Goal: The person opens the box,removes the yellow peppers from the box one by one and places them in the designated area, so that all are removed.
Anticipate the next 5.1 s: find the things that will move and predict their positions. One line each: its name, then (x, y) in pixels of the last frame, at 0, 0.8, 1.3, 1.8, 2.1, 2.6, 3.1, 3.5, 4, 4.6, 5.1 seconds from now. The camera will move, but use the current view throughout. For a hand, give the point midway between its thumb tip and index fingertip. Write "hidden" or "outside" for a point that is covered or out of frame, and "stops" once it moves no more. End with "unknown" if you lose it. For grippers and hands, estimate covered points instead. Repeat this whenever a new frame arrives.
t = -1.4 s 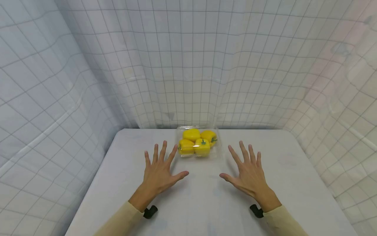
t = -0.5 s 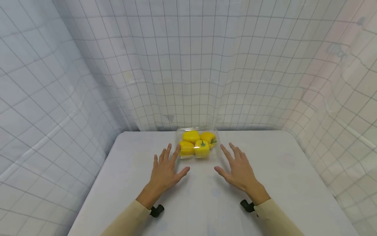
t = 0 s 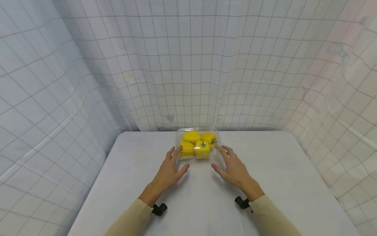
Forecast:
clear plastic clamshell box: (198, 144) (201, 151) (204, 160) (205, 166) (206, 170) stops
yellow bell pepper: (202, 149) (205, 158) (208, 167) (210, 175) stops
yellow bell pepper: (209, 140) (213, 147) (216, 155) (218, 161) (219, 164) stops
left hand: (179, 155) (179, 162) (180, 170) (182, 177) (183, 180) (183, 181) (179, 178) (178, 180) (177, 180) stops
right hand: (208, 155) (213, 163) (216, 171) (219, 177) (220, 180) (220, 180) (210, 179) (196, 181) (183, 182) (176, 186) (177, 187)

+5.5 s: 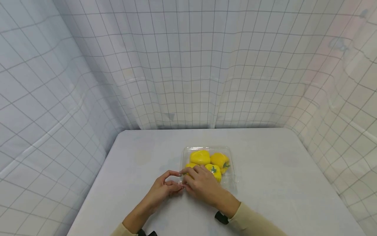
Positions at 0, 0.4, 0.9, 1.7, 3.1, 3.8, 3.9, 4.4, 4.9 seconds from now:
right hand: (178, 184) (178, 182) (178, 183) (189, 179) (215, 175) (218, 174) (219, 173) (222, 172) (223, 167)

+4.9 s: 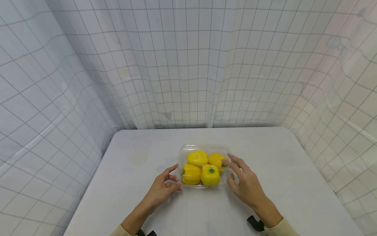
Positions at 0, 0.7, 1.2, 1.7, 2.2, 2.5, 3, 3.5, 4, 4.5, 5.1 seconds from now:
left hand: (174, 174) (174, 174) (174, 174) (181, 170) (184, 168) stops
right hand: (221, 167) (227, 156) (224, 151) (223, 143) (220, 138) (218, 139) (216, 145) (214, 147) (209, 159) (200, 173) (198, 175)

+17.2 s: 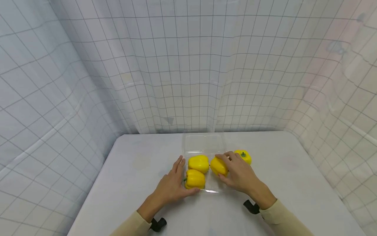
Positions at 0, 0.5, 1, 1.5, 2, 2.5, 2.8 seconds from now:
yellow bell pepper: (220, 167) (220, 165) (222, 165) (224, 162) (228, 156) (235, 152) (240, 150)
right hand: (212, 166) (213, 164) (214, 164) (216, 162) (223, 157) (229, 152) (234, 149)

